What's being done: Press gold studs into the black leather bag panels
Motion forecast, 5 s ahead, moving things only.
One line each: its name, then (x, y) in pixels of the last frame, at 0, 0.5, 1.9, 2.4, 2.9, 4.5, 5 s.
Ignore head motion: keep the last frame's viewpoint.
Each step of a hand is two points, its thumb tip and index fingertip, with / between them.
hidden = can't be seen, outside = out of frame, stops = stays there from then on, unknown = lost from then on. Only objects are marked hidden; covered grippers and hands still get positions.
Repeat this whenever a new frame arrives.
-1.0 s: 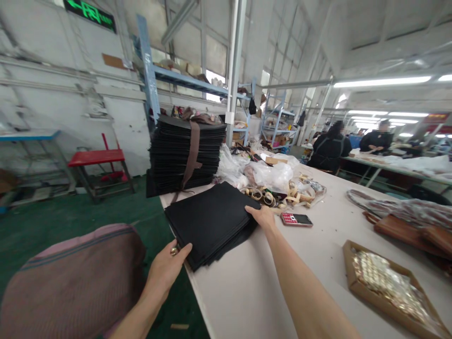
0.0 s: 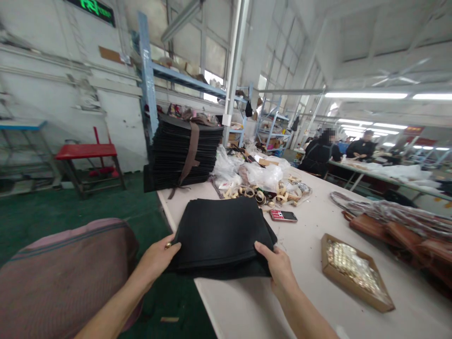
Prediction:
stack of black leather panels: (222, 235) (237, 289) (272, 336) (259, 324) hidden (257, 273) (251, 244)
handful of gold studs: (169, 245) (184, 248) (184, 286) (197, 292) hidden hidden hidden
left hand: (182, 242)/(183, 234) (196, 257)/(199, 245) (205, 281)/(198, 273) (219, 291)/(211, 275) unknown
right hand: (257, 243)/(257, 243) (302, 317)/(287, 320) outside (342, 332)/(341, 306) (344, 321)/(339, 301) (311, 309)/(316, 290) unknown

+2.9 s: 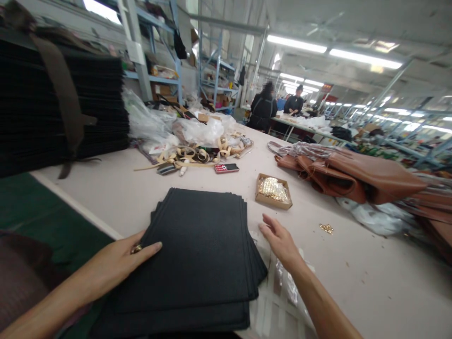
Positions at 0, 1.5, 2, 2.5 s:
stack of black leather panels: hidden (201, 223) (192, 202) (203, 213)
right hand: (257, 226)/(258, 216) (238, 229)/(246, 216) unknown

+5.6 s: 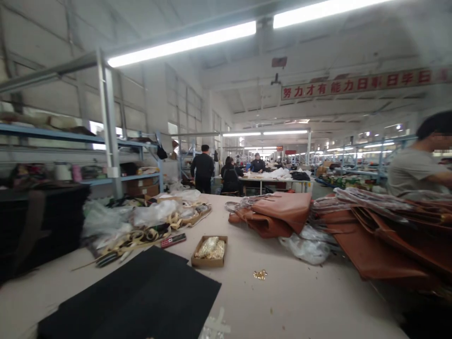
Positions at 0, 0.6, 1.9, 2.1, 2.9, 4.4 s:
black leather panel: (166, 306) (162, 335) (133, 333) stops

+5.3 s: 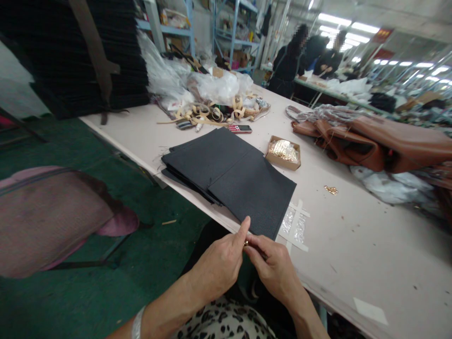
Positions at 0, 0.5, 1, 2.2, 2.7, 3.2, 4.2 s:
black leather panel: (253, 195) (253, 195) (253, 195) (257, 204) (262, 233) (262, 227) (285, 236)
handful of gold studs: (246, 243) (242, 244) hidden (232, 227) hidden hidden hidden
left hand: (237, 251)/(249, 219) (235, 250)/(245, 218) (238, 253)/(248, 221) (251, 221)/(251, 216) (248, 247)/(242, 248) (249, 239)/(249, 246) (269, 238)/(264, 234)
right hand: (248, 249)/(238, 238) (247, 249)/(238, 246) (246, 251)/(241, 250) (271, 227)/(266, 228) (269, 235)/(267, 236) (260, 231)/(259, 234) (277, 238)/(281, 237)

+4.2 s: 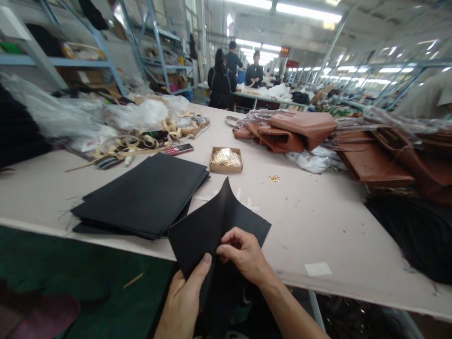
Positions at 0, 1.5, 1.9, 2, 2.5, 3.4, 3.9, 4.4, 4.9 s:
black leather panel: (219, 247) hidden hidden hidden (242, 229) (233, 231) (228, 230) (232, 226) (243, 231)
small gold stud cap: hidden (270, 179) (277, 190) (281, 196) (286, 197) (252, 242) (257, 248) (250, 247) (242, 240)
right hand: (217, 250)/(224, 247) (283, 186)/(273, 177) (291, 197)/(277, 189) (293, 199)/(281, 193) (288, 192)/(285, 193) (246, 238)/(245, 243) (245, 239)/(247, 243) (242, 240)/(243, 236) (274, 231)/(270, 223)

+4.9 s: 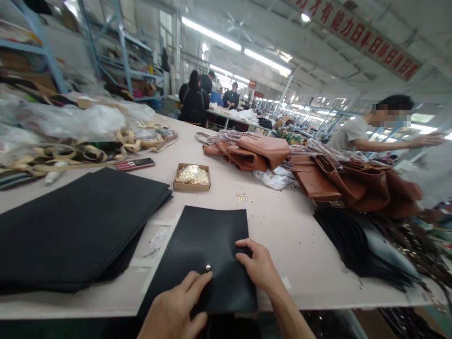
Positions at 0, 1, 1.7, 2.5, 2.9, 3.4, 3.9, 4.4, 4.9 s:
black leather panel: (208, 259) (312, 245) stops
black leather panel: (85, 221) (85, 221) (94, 225) (129, 294) (132, 291) (115, 296) (211, 254) (214, 259) (217, 259)
handful of gold studs: hidden (173, 322) outside hidden hidden hidden hidden hidden hidden
small gold stud cap: (208, 267) (315, 255) stops
small gold stud cap: hidden (251, 206) (251, 206) (251, 206) (251, 206) (251, 206) (252, 203) (253, 201) (241, 212)
left hand: (194, 306)/(214, 275) (179, 328)/(178, 271) (31, 323)/(57, 300) (72, 334)/(83, 325) (85, 333)/outside (101, 329)/(110, 311) (191, 306)/(215, 260) (202, 306)/(219, 267) (214, 309)/(218, 272)
right hand: (241, 253)/(238, 244) (186, 318)/(165, 335) (104, 223)/(100, 226) (118, 290)/(120, 293) (119, 297)/(121, 301) (117, 290)/(137, 274) (234, 235)/(228, 227) (255, 202)/(252, 203) (241, 215)/(241, 214)

